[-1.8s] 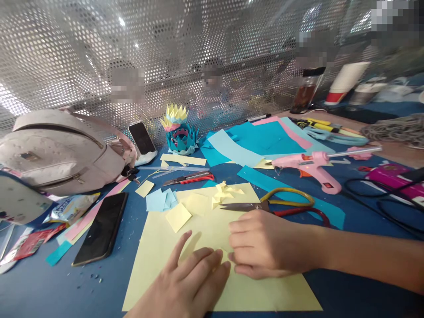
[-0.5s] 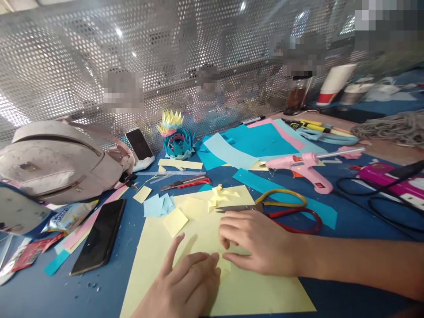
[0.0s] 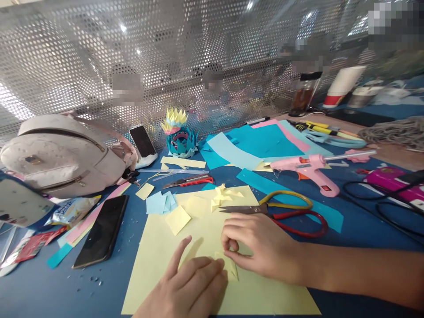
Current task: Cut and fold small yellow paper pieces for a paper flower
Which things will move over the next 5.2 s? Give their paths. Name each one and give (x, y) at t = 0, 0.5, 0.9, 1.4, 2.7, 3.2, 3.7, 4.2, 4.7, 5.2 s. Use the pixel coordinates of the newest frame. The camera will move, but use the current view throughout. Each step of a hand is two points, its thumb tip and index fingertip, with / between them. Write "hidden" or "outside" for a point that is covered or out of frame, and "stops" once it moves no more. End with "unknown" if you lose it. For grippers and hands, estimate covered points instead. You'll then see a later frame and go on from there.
small folded yellow paper piece: (229, 266) (228, 268) (229, 266) (224, 260) (223, 262) (226, 266) (224, 255) (224, 264) (223, 265) (219, 278)
left hand: (215, 290)/(225, 275) (219, 307)/(221, 267) (211, 293)/(223, 268) (211, 282)/(220, 265) outside/(217, 257) outside/(220, 256) outside/(224, 269) (210, 297)/(217, 271) (211, 298)/(222, 271) (209, 273)/(214, 283)
right hand: (229, 246)/(231, 252) (228, 256)/(241, 260) (233, 254)/(253, 258) (229, 253)/(233, 254) (225, 253)/(230, 254) (223, 257)/(229, 253) (231, 252)/(247, 258) (232, 267)/(232, 268) (232, 269)/(232, 267) (225, 277)/(227, 276)

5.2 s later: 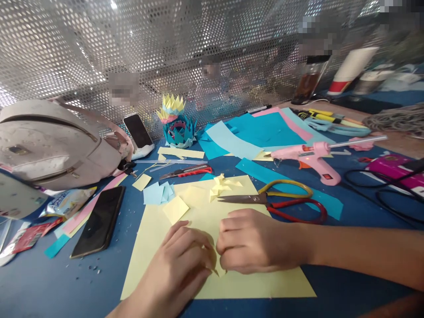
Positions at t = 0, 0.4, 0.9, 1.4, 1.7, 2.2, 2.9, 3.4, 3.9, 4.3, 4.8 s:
small folded yellow paper piece: (218, 266) (216, 267) (215, 269) (215, 271) (211, 260) (210, 255) (211, 256) (213, 259) (213, 260) (211, 258) (213, 262)
left hand: (207, 261)/(213, 270) (210, 268)/(212, 279) (212, 267)/(214, 273) (212, 265)/(212, 272) (212, 261)/(215, 270) (217, 294)/(214, 275) (211, 274)/(216, 280) outside/(218, 281) (220, 312)/(221, 278) (221, 311)/(221, 278) (218, 307)/(219, 285)
right hand: (224, 264)/(226, 263) (223, 265)/(226, 267) (217, 270)/(221, 272) (216, 272)/(221, 270) (219, 270)/(222, 272) (228, 266)/(230, 268) (226, 273)/(234, 273) (232, 288)/(232, 276) (236, 263)/(229, 265) (230, 264)/(246, 261) (229, 246)/(227, 253)

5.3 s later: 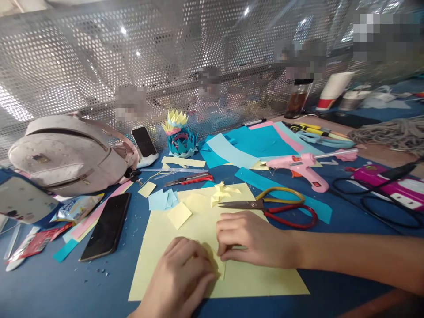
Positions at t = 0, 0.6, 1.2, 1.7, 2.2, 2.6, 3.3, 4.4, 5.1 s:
small folded yellow paper piece: (218, 264) (218, 268) (219, 270) (221, 267) (221, 267) (221, 268) (222, 273) (219, 272) (218, 273)
left hand: (209, 266)/(212, 274) (211, 258)/(206, 265) (207, 264)/(215, 274) (209, 272)/(221, 271) (200, 274)/(210, 276) (214, 268)/(212, 266) (212, 267)/(210, 277) (212, 271)/(214, 276) (211, 278)/(211, 278)
right hand: (218, 259)/(225, 258) (220, 261)/(225, 260) (225, 261)/(230, 263) (232, 271)/(237, 266) (232, 268)/(246, 265) (223, 279)/(228, 261) (225, 268)/(235, 268) (218, 269)/(224, 264) (220, 265)/(224, 264)

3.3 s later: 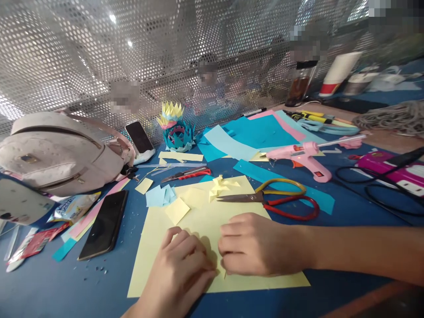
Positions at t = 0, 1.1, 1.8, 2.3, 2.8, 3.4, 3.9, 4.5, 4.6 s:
small folded yellow paper piece: (221, 268) (217, 267) (216, 268) (217, 265) (218, 264) (219, 264) (223, 265) (226, 261) (227, 260)
left hand: (210, 262)/(208, 272) (210, 267)/(212, 272) (209, 274)/(209, 274) (209, 286)/(218, 267) (210, 282)/(217, 265) (212, 293)/(217, 271) (215, 290)/(221, 269) (216, 296)/(224, 269) (216, 294)/(225, 269)
right hand: (224, 263)/(234, 263) (216, 264)/(223, 259) (219, 260)/(223, 259) (222, 259)/(224, 259) (220, 258)/(221, 256) (225, 269)/(231, 268) (222, 263)/(225, 262) (223, 265)/(232, 262) (225, 264)/(233, 263)

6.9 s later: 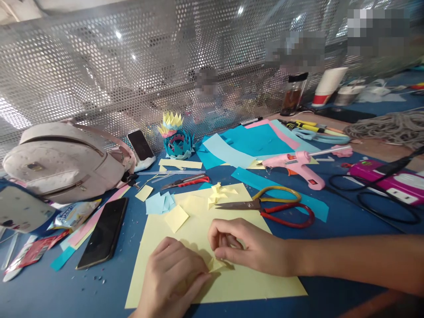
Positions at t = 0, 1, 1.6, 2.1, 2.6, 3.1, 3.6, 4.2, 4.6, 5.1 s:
small folded yellow paper piece: (217, 264) (217, 259) (216, 259) (216, 258) (216, 257) (216, 259) (217, 256) stops
left hand: (205, 267)/(206, 272) (203, 283)/(220, 269) (204, 288)/(223, 269) (204, 284)/(223, 270) (201, 284)/(219, 270) (202, 284)/(220, 271) (204, 281)/(222, 268) (204, 282)/(221, 268) (206, 282)/(221, 269) (205, 278)/(217, 266)
right hand: (213, 258)/(216, 254) (215, 254)/(222, 255) (217, 254)/(222, 255) (215, 254)/(220, 253) (214, 258)/(218, 253) (213, 259)/(218, 253) (216, 256)/(218, 242) (223, 257)/(225, 253) (220, 257)/(223, 252) (226, 260)/(232, 259)

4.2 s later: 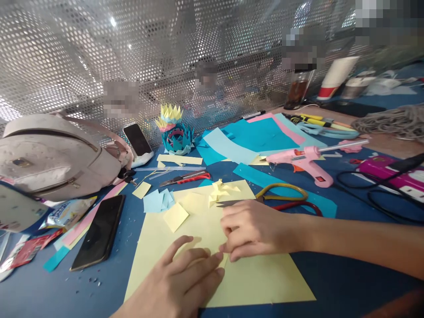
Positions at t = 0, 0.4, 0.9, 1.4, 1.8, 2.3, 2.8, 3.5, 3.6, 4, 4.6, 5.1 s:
small folded yellow paper piece: (224, 258) (221, 260) (223, 260) (225, 265) (225, 263) (227, 265) (230, 265) (240, 264) (234, 242) (221, 192) (220, 199) (220, 199)
left hand: (205, 288)/(223, 271) (208, 287)/(223, 272) (206, 283)/(219, 270) (208, 292)/(222, 275) (212, 283)/(226, 268) (212, 284)/(226, 269) (207, 289)/(228, 272) (234, 277)/(231, 270) (221, 243)/(224, 247) (223, 190)/(221, 178) (171, 280)/(177, 257) (184, 279)/(182, 261)
right hand: (226, 261)/(227, 254) (222, 261)/(226, 254) (229, 266)/(235, 262) (226, 266)/(231, 263) (227, 257)/(231, 254) (235, 278)/(238, 264) (236, 266)/(249, 258) (249, 297)/(282, 278) (249, 294)/(282, 276) (248, 291)/(281, 276) (244, 290)/(274, 274) (244, 283)/(263, 269)

